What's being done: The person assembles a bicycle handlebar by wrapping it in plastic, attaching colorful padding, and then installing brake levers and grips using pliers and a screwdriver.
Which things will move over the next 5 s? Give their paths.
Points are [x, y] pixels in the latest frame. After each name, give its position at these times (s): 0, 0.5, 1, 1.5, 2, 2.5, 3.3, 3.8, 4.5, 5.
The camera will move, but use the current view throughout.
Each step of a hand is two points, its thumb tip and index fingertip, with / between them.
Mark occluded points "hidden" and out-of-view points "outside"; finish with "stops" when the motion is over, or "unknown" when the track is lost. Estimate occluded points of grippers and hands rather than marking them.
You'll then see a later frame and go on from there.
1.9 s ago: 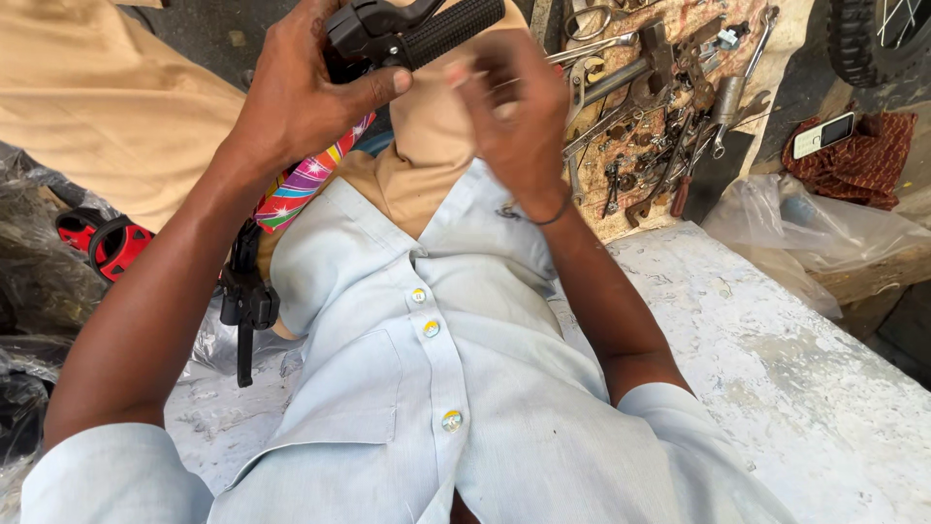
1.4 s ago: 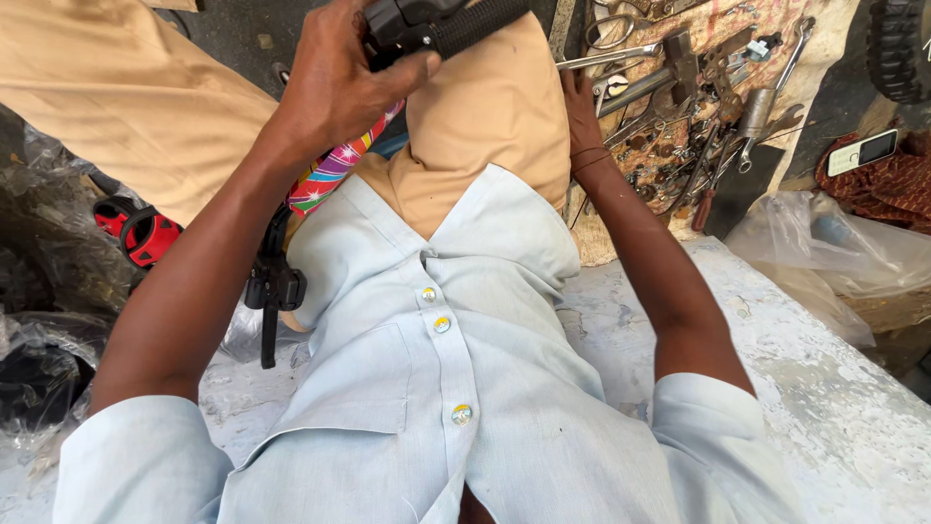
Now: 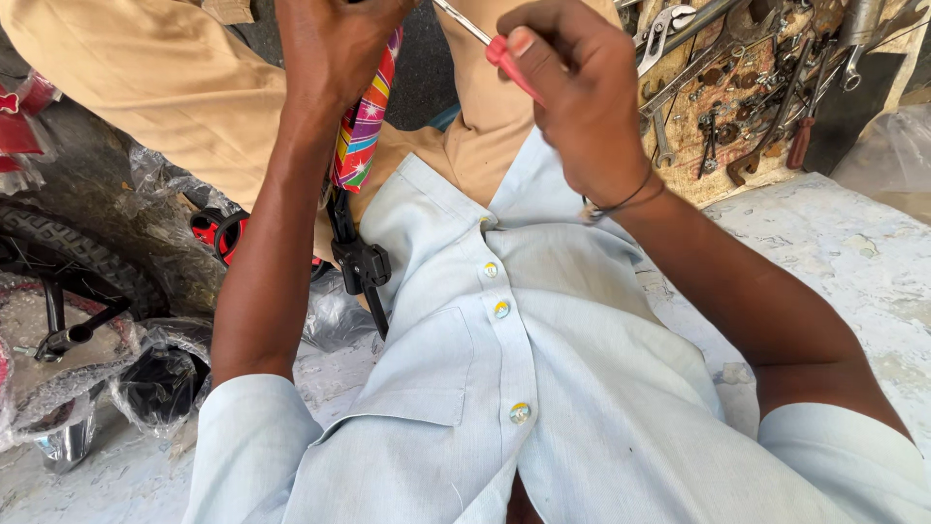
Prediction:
bicycle handlebar with colorful padding: [367, 109] [387, 123] [391, 134] [387, 149] [391, 151] [404, 138] [402, 112] [403, 116] [405, 121] [405, 98]
red-handled screwdriver: [498, 52] [536, 64] [532, 87] [530, 96] [522, 116] [542, 91] [563, 73] [551, 66] [556, 84] [619, 82]
left hand: outside [447, 1]/outside [461, 0]/outside [457, 21]/[440, 3] [467, 24]/[454, 1] [481, 25]/[462, 3] [471, 13]/[450, 1] [472, 19]/[449, 2] [475, 15]/outside [307, 65]/[293, 74]
right hand: [500, 34]/[503, 22] [513, 92]/[527, 77] [551, 67]/[523, 80] [507, 103]/[519, 101] [526, 86]/[511, 88] [524, 99]/[533, 76] [541, 80]/[541, 52] [537, 99]/[520, 55] [547, 71]/[531, 61] [658, 43]/outside

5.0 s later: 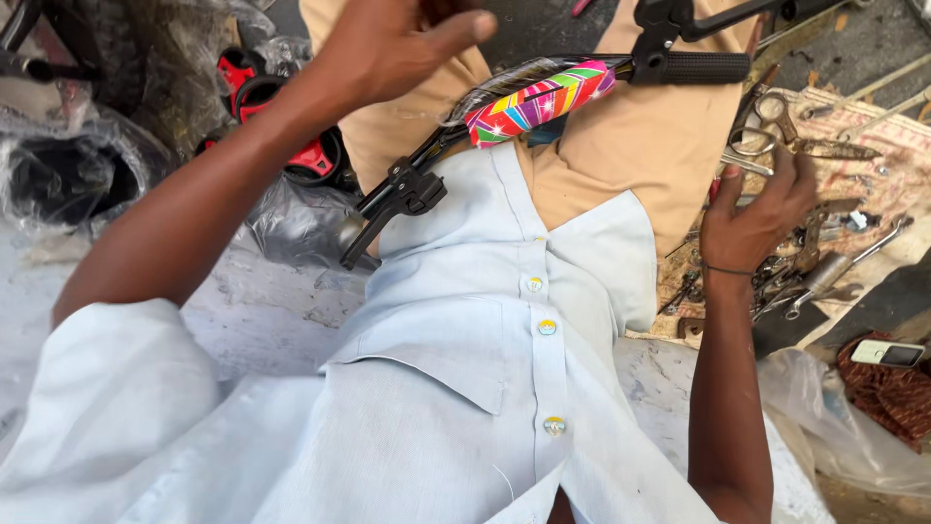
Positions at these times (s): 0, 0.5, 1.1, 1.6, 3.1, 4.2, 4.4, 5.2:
bicycle handlebar with colorful padding: [538, 102] [462, 60] outside outside outside [491, 8] [500, 15] [483, 7]
red-handled screwdriver: [719, 186] [762, 107] stops
black ribbed rubber grip: hidden hidden outside outside [728, 14] outside [614, 1] outside
left hand: [480, 26]/[453, 24] [272, 146]/[309, 157] outside outside [572, 23]/outside [567, 41]/[554, 17] [584, 35]/[554, 25] [566, 51]/[546, 26]
right hand: [729, 172]/[772, 154] [601, 49]/outside [587, 143]/[604, 157] [569, 139]/[588, 158] [717, 114]/[753, 29] [647, 83]/[667, 68] [679, 115]/[716, 40] [665, 97]/[687, 19]

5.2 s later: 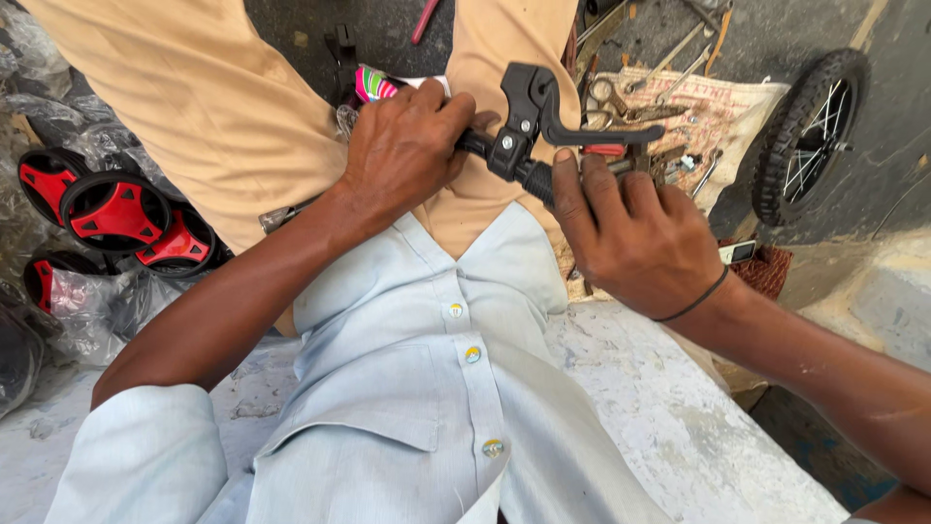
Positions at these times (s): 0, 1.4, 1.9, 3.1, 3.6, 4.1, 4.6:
bicycle handlebar with colorful padding: [407, 109] [343, 39] outside [393, 12] [420, 40] [414, 51] [453, 112]
pink-handled pliers: [426, 17] [442, 22] outside outside [737, 148] outside [691, 157]
black ribbed rubber grip: [553, 186] hidden outside outside [608, 55] [597, 14] [478, 26]
left hand: [477, 137]/[460, 119] outside outside [466, 3]/outside [493, 26]/[464, 12] [492, 28]/[462, 14] [507, 67]/[475, 51]
right hand: [574, 206]/[588, 156] outside outside [781, 191]/[870, 163] [705, 201]/[796, 160] [918, 277]/outside [669, 250]/[658, 204]

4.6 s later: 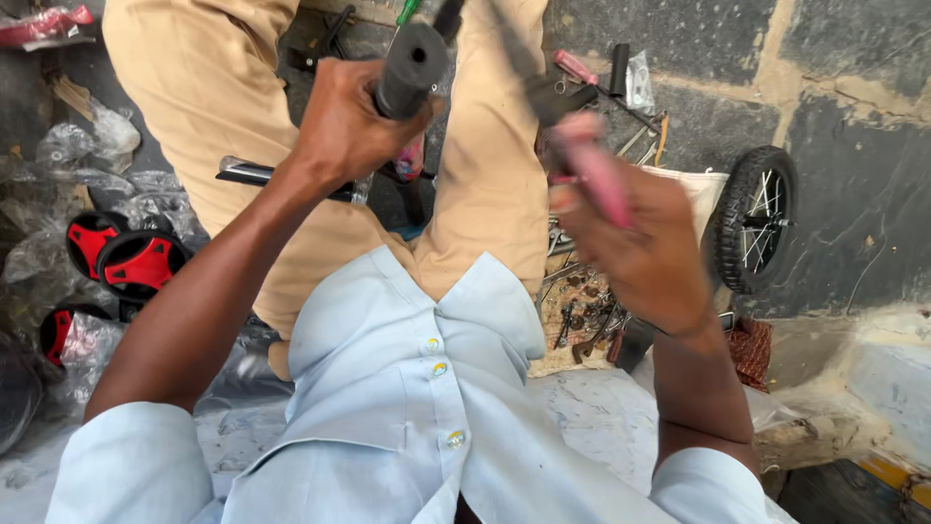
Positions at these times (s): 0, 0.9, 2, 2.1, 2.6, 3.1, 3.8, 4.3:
bicycle handlebar with colorful padding: [404, 138] [368, 121] [381, 140] [381, 140] [372, 136] [80, 52] [381, 70] [401, 7]
pink-handled pliers: [570, 131] [861, 113] [560, 108] [544, 107] [707, 91] [549, 196] stops
black ribbed rubber grip: [410, 70] [442, 79] [430, 77] [430, 91] [407, 102] [533, 20] [620, 129] [577, 19]
left hand: [439, 100]/[416, 94] [412, 92]/[396, 89] [431, 116]/[409, 100] [434, 122]/[411, 105] [434, 119]/[403, 112] outside [9, 40]/[123, 7] outside
right hand: [562, 193]/[555, 169] [640, 152]/[659, 120] [612, 169]/[611, 166] [604, 167]/[608, 161] [632, 146]/[670, 153] [602, 148]/[631, 145] [552, 154]/[626, 75] [558, 53]/[609, 29]

